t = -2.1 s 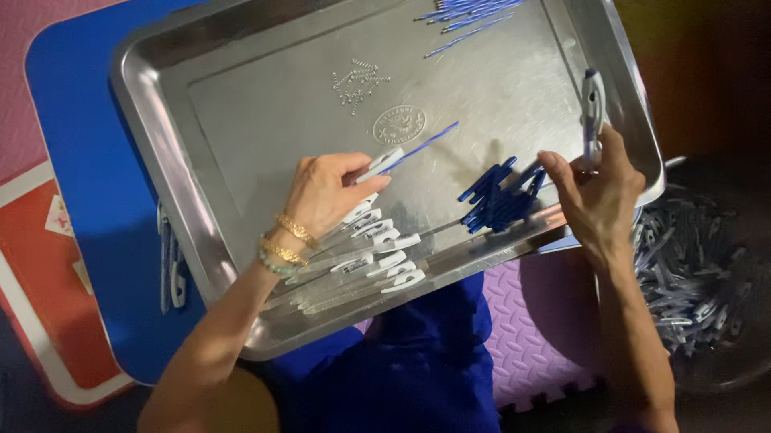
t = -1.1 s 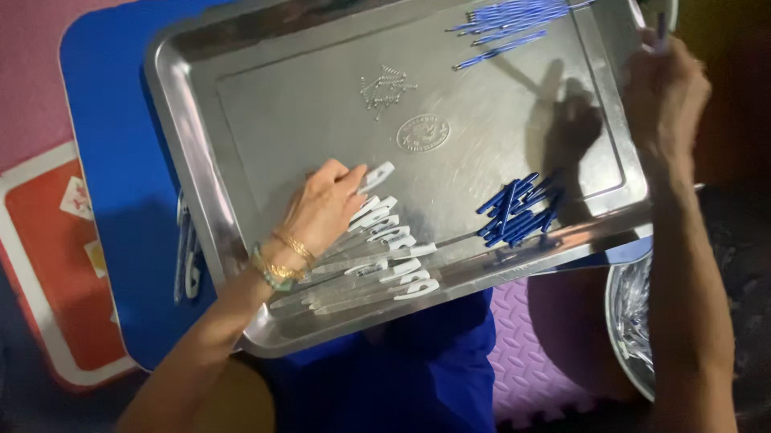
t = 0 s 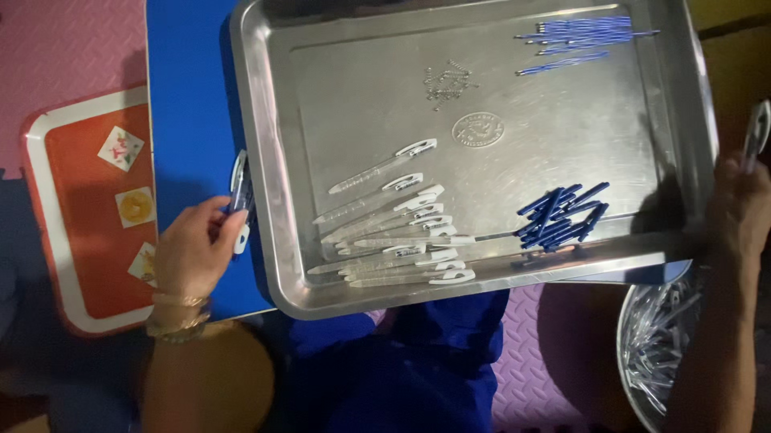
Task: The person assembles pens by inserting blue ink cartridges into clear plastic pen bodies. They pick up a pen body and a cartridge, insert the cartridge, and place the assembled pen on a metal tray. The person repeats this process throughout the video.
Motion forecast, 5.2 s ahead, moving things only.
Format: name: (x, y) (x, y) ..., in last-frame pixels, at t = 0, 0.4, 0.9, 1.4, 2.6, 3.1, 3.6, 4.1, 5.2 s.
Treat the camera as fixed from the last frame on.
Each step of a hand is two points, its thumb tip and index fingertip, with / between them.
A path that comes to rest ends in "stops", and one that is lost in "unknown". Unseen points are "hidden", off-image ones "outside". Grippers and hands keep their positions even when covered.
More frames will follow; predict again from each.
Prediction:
complete retractable pen with white clip and blue button: (753, 144) (712, 158) (639, 182) (479, 210) (493, 246) (452, 309) (498, 185) (641, 152) (628, 57)
clear pen body with white clip: (239, 198) (236, 202) (222, 211) (375, 214) (390, 229) (397, 234) (403, 268) (395, 286) hidden
thin blue ink cartridge: hidden hidden hidden hidden hidden hidden hidden (450, 225) (544, 84)
dark blue pen plunger: hidden hidden (191, 145) (376, 148) (406, 161) (411, 167) (448, 211) (558, 197) hidden
left hand: (242, 215)/(231, 205) (231, 215)/(229, 199) (234, 233)/(230, 197) (383, 222)/(387, 196) (405, 227)/(409, 212) (411, 231)/(408, 209) (418, 274)/(432, 216) (409, 291)/(432, 230) (418, 82)/(419, 97)
right hand: (732, 164)/(725, 188) (735, 166)/(712, 169) (574, 174)/(553, 192) (397, 212)/(414, 203) (406, 211)/(415, 221) (419, 255)/(411, 245) (451, 202)/(442, 213) (594, 150)/(580, 161) (597, 60)/(570, 68)

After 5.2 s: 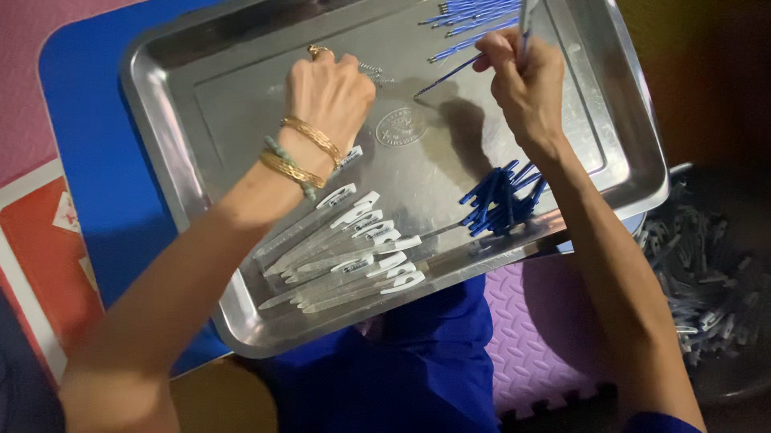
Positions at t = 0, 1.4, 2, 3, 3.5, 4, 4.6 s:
complete retractable pen with white clip and blue button: (525, 30) (351, 196) (352, 198) (443, 134) (420, 177) (436, 183) (434, 253)
clear pen body with white clip: hidden hidden (180, 240) (212, 239) (317, 222) (336, 224) (345, 217)
thin blue ink cartridge: (455, 72) (474, 54) stops
dark blue pen plunger: hidden hidden hidden (166, 160) (304, 154) (333, 159) (350, 139)
left hand: (338, 91)/(344, 106) (343, 241)/(329, 202) (173, 228)/(171, 203) (205, 232)/(222, 208) (328, 218)/(332, 186) (353, 227)/(351, 194) (361, 211)/(358, 179)
right hand: (493, 41)/(477, 51) (357, 206)/(344, 188) (355, 202)/(332, 188) (420, 129)/(396, 164) (335, 200)/(359, 188) (364, 199)/(383, 192) (367, 224)/(363, 221)

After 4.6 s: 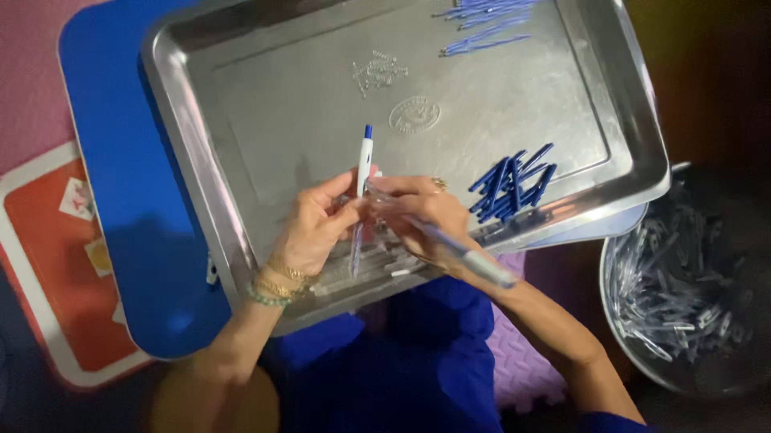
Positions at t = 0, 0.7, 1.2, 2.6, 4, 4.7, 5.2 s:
complete retractable pen with white clip and blue button: (446, 241) (499, 104) (548, 127) (544, 25) (608, 80) (631, 78) (422, 155)
clear pen body with white clip: (360, 207) (402, 256) (387, 230) (385, 98) (315, 175) stops
clear pen body with white clip: (212, 268) (212, 268) (212, 268) hidden (204, 273) (130, 251) (348, 218)
thin blue ink cartridge: hidden hidden (442, 150) (476, 64) (480, 59) stops
dark blue pen plunger: (369, 132) (450, 174) (520, 178) (505, 157) stops
dark blue pen plunger: hidden hidden hidden hidden hidden (164, 316) (219, 264)
left hand: (377, 201)/(373, 172) (418, 260)/(428, 192) (401, 235)/(412, 177) (399, 104)/(384, 105) (224, 283)/(208, 240) (133, 279)/(142, 266) (326, 225)/(326, 198)
right hand: (383, 212)/(379, 210) (471, 127)/(463, 134) (528, 149)/(532, 152) (523, 27)/(503, 39) (590, 99)/(606, 74) (634, 108)/(633, 89) (409, 179)/(389, 168)

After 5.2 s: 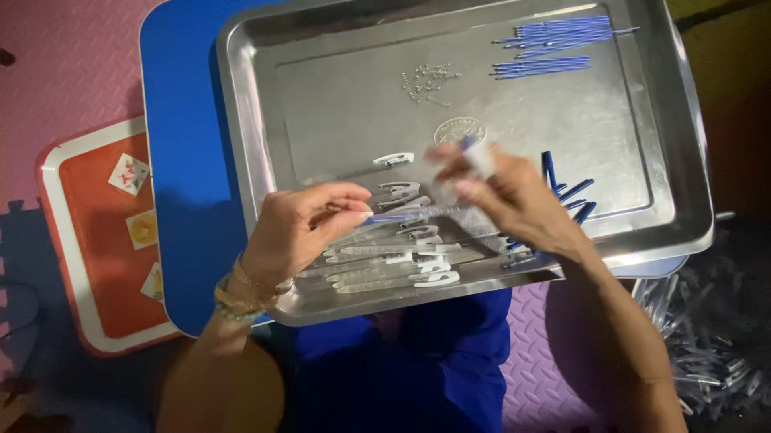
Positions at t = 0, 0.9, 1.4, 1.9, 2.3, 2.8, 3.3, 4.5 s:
complete retractable pen with white clip and blue button: (470, 162) (507, 186) (508, 178) (508, 204) (502, 220) (496, 244) (460, 142) (487, 109)
clear pen body with white clip: (398, 216) (395, 215) (401, 221) (400, 232) (401, 240) (396, 239) (403, 267) (383, 119)
dark blue pen plunger: (238, 253) (385, 141) (398, 151) (400, 153) (427, 158) (424, 169) (448, 199) (577, 112)
left hand: (365, 219)/(368, 192) (393, 204)/(399, 170) (411, 216)/(414, 181) (410, 222)/(410, 192) (417, 229)/(419, 193) (417, 236)/(418, 195) (418, 270)/(428, 203) (385, 105)/(392, 130)
right hand: (454, 185)/(434, 170) (421, 193)/(441, 187) (417, 195)/(435, 191) (403, 201)/(417, 200) (423, 211)/(439, 217) (430, 224)/(432, 218) (436, 165)/(441, 185) (451, 109)/(440, 120)

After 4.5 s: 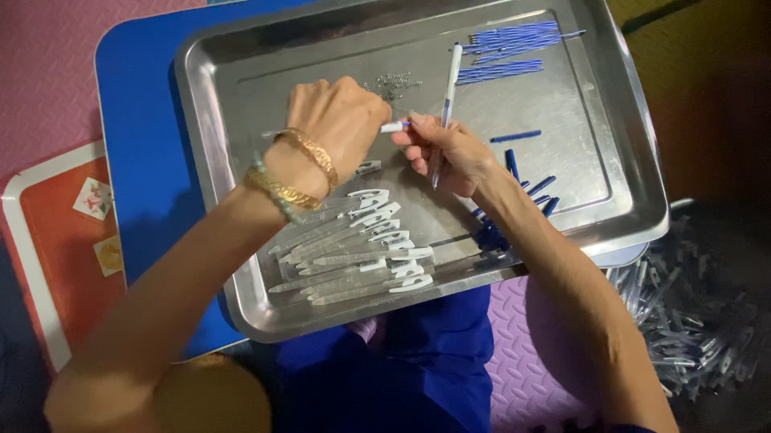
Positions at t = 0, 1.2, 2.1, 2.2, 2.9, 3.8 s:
complete retractable pen with white clip and blue button: (446, 114) (585, 56) (681, 149) (681, 148) (415, 243) (756, 309)
clear pen body with white clip: (324, 180) (324, 180) (324, 180) (324, 180) (324, 180) (344, 185)
clear pen body with white clip: (343, 130) (330, 239) (337, 227) (339, 205) (338, 194) (347, 196)
thin blue ink cartridge: (407, 124) (519, 75) (507, 87) stops
left hand: (345, 116)/(353, 140) (355, 263)/(355, 236) (347, 229)/(346, 234) (342, 202)/(341, 214) (343, 196)/(346, 186) (366, 259)/(346, 190)
right hand: (411, 117)/(402, 128) (556, 57)/(540, 74) (628, 144)/(619, 150) (628, 144)/(616, 151) (418, 248)/(404, 237) (748, 285)/(760, 278)

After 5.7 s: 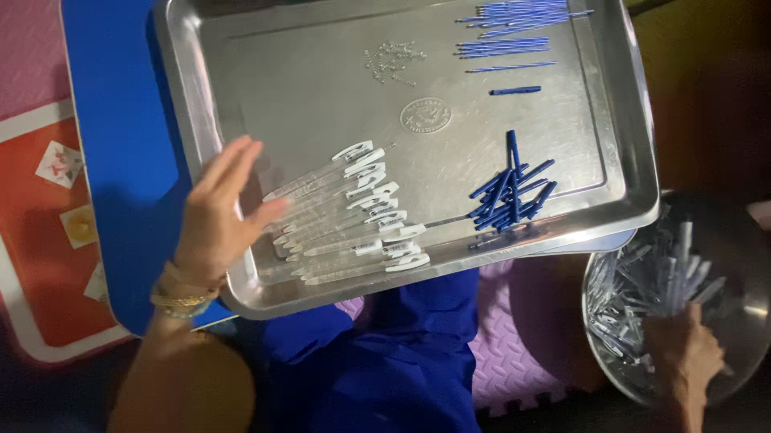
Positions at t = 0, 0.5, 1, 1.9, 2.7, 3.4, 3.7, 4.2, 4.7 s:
complete retractable pen with white clip and blue button: hidden hidden hidden hidden hidden (269, 98) (324, 84) (335, 126) (343, 135)
bunch of clear retractable pens: (683, 279) (388, 188) (53, 218) (143, 191) (167, 164) (157, 165) (160, 183) (168, 173) (142, 148)
left hand: (286, 203)/(259, 146) (96, 202)/(116, 147) (53, 151)/(92, 165) (54, 150)/(92, 121) (137, 125)/(139, 117) (253, 232)/(237, 210) (184, 177)/(166, 186) (164, 174)/(130, 150) (199, 179)/(171, 148)
right hand: (659, 320)/(677, 324) (448, 231)/(440, 218) (112, 275)/(103, 228) (168, 245)/(177, 193) (181, 150)/(208, 148) (260, 117)/(286, 119) (303, 103)/(322, 99) (322, 99)/(329, 113) (335, 103)/(336, 122)

